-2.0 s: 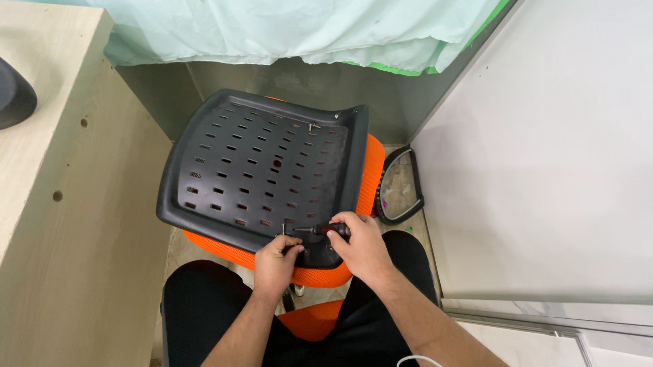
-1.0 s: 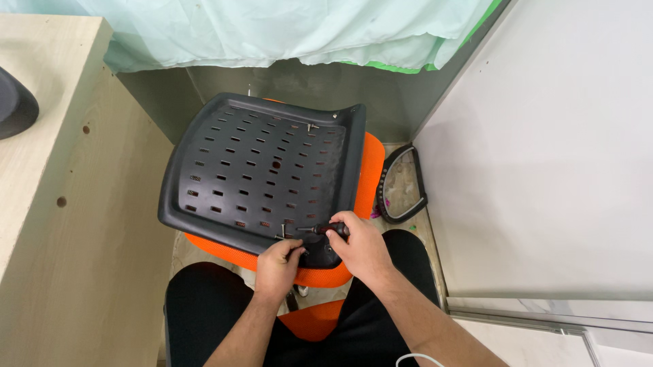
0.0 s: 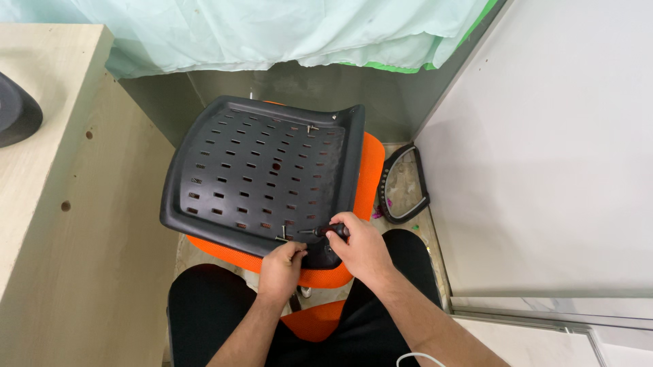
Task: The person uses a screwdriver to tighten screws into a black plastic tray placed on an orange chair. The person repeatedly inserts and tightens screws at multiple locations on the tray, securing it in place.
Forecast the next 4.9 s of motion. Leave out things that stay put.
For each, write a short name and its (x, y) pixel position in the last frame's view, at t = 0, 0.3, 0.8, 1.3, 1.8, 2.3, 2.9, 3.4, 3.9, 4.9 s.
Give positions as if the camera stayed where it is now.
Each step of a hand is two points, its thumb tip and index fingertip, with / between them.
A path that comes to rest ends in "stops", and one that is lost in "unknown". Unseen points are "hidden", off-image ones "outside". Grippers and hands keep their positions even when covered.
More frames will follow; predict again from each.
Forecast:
screwdriver with dark red and black handle: (324, 231) (326, 230) (311, 224) (307, 225) (306, 224) (305, 222) (303, 225) (272, 253) (297, 247) (306, 217)
left hand: (305, 252)/(303, 246) (305, 251)/(304, 244) (309, 254)/(303, 246) (305, 252)/(305, 246) (305, 253)/(304, 244) (304, 254)/(305, 244) (308, 254)/(302, 250) (305, 257)/(305, 254) (304, 262)/(305, 262) (307, 255)/(305, 250)
right hand: (329, 235)/(335, 223) (326, 231)/(333, 209) (311, 224)/(310, 197) (305, 225)/(305, 202) (301, 227)/(301, 204) (302, 226)/(302, 203) (296, 227)/(295, 206) (301, 244)/(288, 224) (284, 249)/(293, 253) (298, 234)/(313, 184)

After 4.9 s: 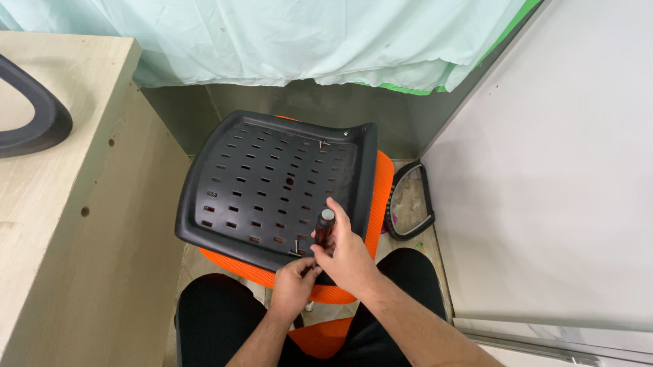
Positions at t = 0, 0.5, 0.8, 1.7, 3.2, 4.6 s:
screwdriver with dark red and black handle: (323, 231) (319, 237) (316, 235) (312, 250) (314, 244) (315, 240)
left hand: (320, 269)/(318, 263) (318, 267)/(319, 258) (318, 267)/(318, 261) (320, 269)/(323, 263) (324, 258)/(320, 236) (321, 251)/(325, 238)
right hand: (315, 248)/(331, 199) (313, 250)/(313, 213) (313, 243)/(307, 214) (308, 249)/(299, 234) (314, 236)/(305, 227) (319, 232)/(306, 225)

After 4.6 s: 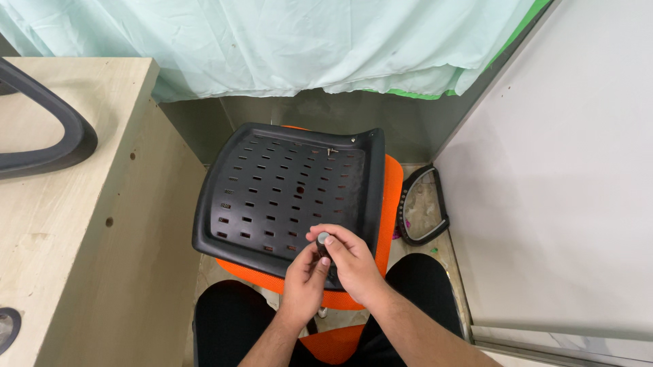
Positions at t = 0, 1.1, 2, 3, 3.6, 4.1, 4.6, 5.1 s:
left hand: (329, 258)/(332, 245) (320, 253)/(333, 244) (316, 248)/(329, 242) (326, 255)/(326, 243) (335, 274)/(333, 253) (326, 274)/(325, 268) stops
right hand: (326, 240)/(313, 233) (334, 243)/(318, 232) (330, 240)/(317, 231) (318, 248)/(318, 234) (324, 258)/(307, 236) (327, 256)/(313, 236) (321, 260)/(312, 242) (326, 259)/(312, 237)

